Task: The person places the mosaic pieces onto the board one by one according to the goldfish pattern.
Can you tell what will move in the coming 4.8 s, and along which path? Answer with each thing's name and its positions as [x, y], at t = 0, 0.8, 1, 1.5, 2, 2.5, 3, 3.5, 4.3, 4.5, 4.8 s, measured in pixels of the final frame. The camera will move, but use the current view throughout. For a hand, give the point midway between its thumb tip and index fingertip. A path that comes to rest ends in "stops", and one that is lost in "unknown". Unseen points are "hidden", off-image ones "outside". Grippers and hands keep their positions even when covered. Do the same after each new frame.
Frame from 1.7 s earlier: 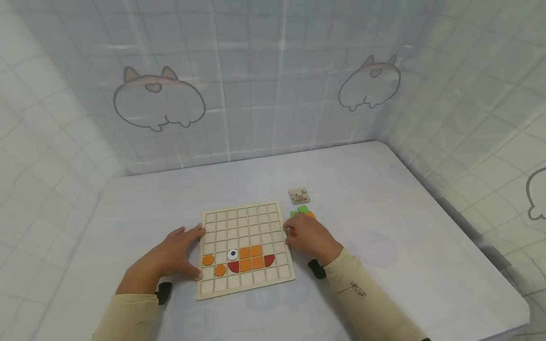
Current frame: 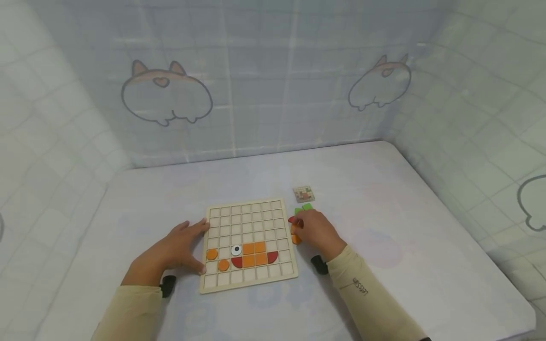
orange square tile: [294, 229] [296, 234] [297, 234] [282, 228] [258, 237] stops
orange square tile: [317, 223] [317, 223] [317, 223] [317, 223] [317, 223] [317, 223] [318, 220] [319, 219] [249, 235] stops
right hand: [287, 230] [288, 237] [292, 237] [275, 233] [252, 245] [259, 234] [308, 222] [314, 224] [239, 238] stops

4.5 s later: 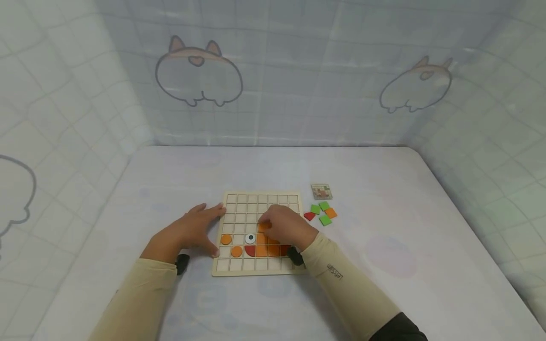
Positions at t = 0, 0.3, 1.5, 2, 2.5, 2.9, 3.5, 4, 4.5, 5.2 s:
orange square tile: [331, 213] [331, 213] [331, 213] [334, 219] [333, 220] [292, 221] [255, 226] [251, 228] stops
right hand: [254, 228] [252, 229] [325, 212] [327, 217] [324, 221] [282, 224] [240, 231] [237, 232] [246, 228] [306, 241]

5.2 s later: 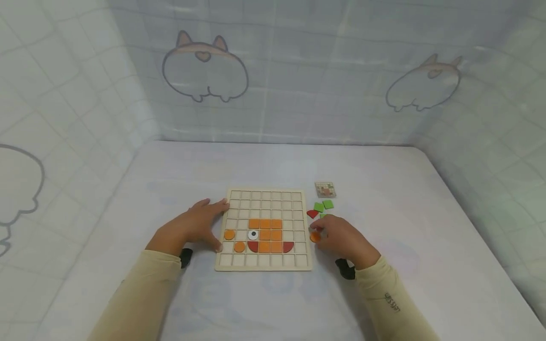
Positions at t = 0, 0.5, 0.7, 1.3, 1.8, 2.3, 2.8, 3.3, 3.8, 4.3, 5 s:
orange round tile: [315, 237] [317, 234] [307, 224] [241, 213] [231, 213] stops
red quarter-circle tile: [312, 214] [312, 214] [312, 214] [312, 214] [312, 214] [312, 214] [311, 210] [312, 215] [299, 214] [257, 213] [254, 215]
right hand: [308, 238] [309, 238] [299, 226] [231, 216] [223, 214] [245, 208] [301, 210] [304, 221] [292, 218] [249, 216] [245, 221]

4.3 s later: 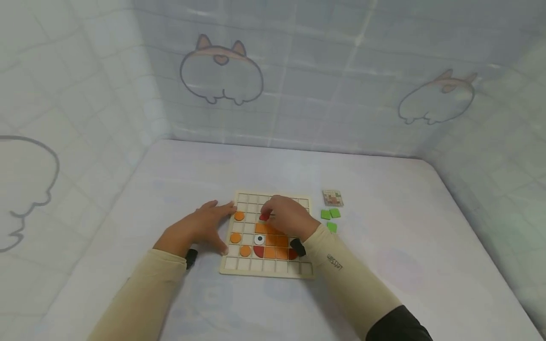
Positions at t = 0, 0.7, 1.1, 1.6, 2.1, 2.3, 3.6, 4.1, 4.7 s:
green square tile: [332, 227] [332, 227] [332, 227] [332, 227] [332, 227] [331, 227] [294, 219] stops
right hand: [257, 219] [253, 224] [253, 223] [301, 220] [326, 231] [325, 231] [286, 223] [311, 216] [328, 217]

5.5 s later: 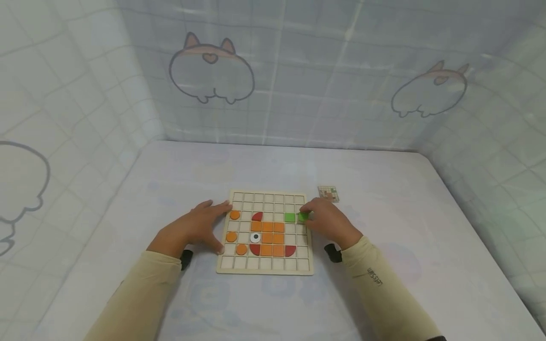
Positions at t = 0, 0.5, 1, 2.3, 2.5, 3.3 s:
green square tile: [321, 211] [321, 211] [321, 211] [321, 210] [315, 206] [288, 206]
right hand: [297, 219] [294, 220] [303, 215] [315, 212] [309, 208] [281, 209]

